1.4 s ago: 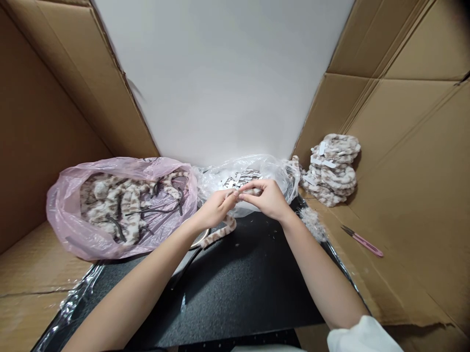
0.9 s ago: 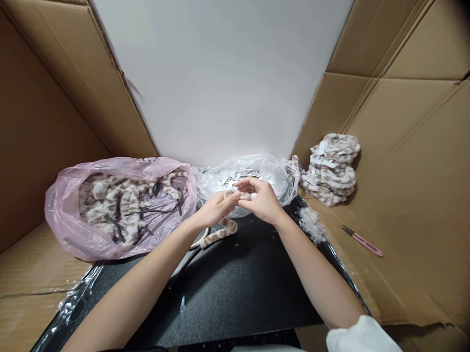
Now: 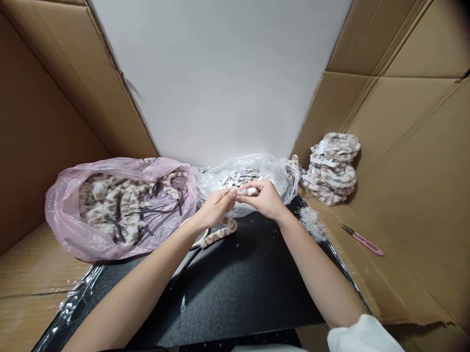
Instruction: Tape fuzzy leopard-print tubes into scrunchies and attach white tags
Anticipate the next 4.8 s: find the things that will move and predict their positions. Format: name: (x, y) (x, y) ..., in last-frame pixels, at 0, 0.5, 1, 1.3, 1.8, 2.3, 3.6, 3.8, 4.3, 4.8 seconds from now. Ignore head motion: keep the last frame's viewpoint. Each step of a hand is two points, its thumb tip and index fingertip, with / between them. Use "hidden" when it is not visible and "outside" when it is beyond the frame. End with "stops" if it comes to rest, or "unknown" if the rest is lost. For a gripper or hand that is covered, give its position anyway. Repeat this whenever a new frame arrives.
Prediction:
thin white plastic band: (198, 243) (197, 244) (184, 222) stops
right hand: (233, 200)/(236, 194) (236, 201)/(235, 200) (233, 204)/(235, 188) (235, 194)/(241, 192) (233, 197)/(237, 195) (229, 202)/(237, 200) (238, 192)/(233, 193) (234, 200)/(232, 198) (241, 194)/(242, 188) (234, 206)/(237, 199)

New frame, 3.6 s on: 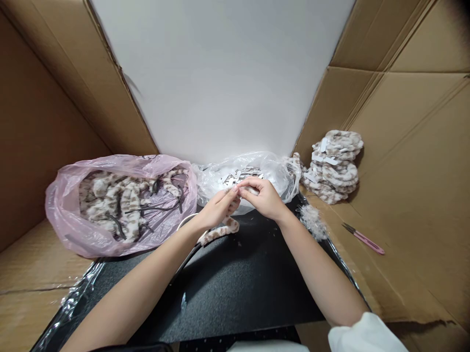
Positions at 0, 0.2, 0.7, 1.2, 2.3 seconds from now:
right hand: (239, 190)/(234, 191) (235, 198)/(232, 195) (242, 192)/(243, 186) (235, 204)/(238, 197) (240, 189)/(241, 189)

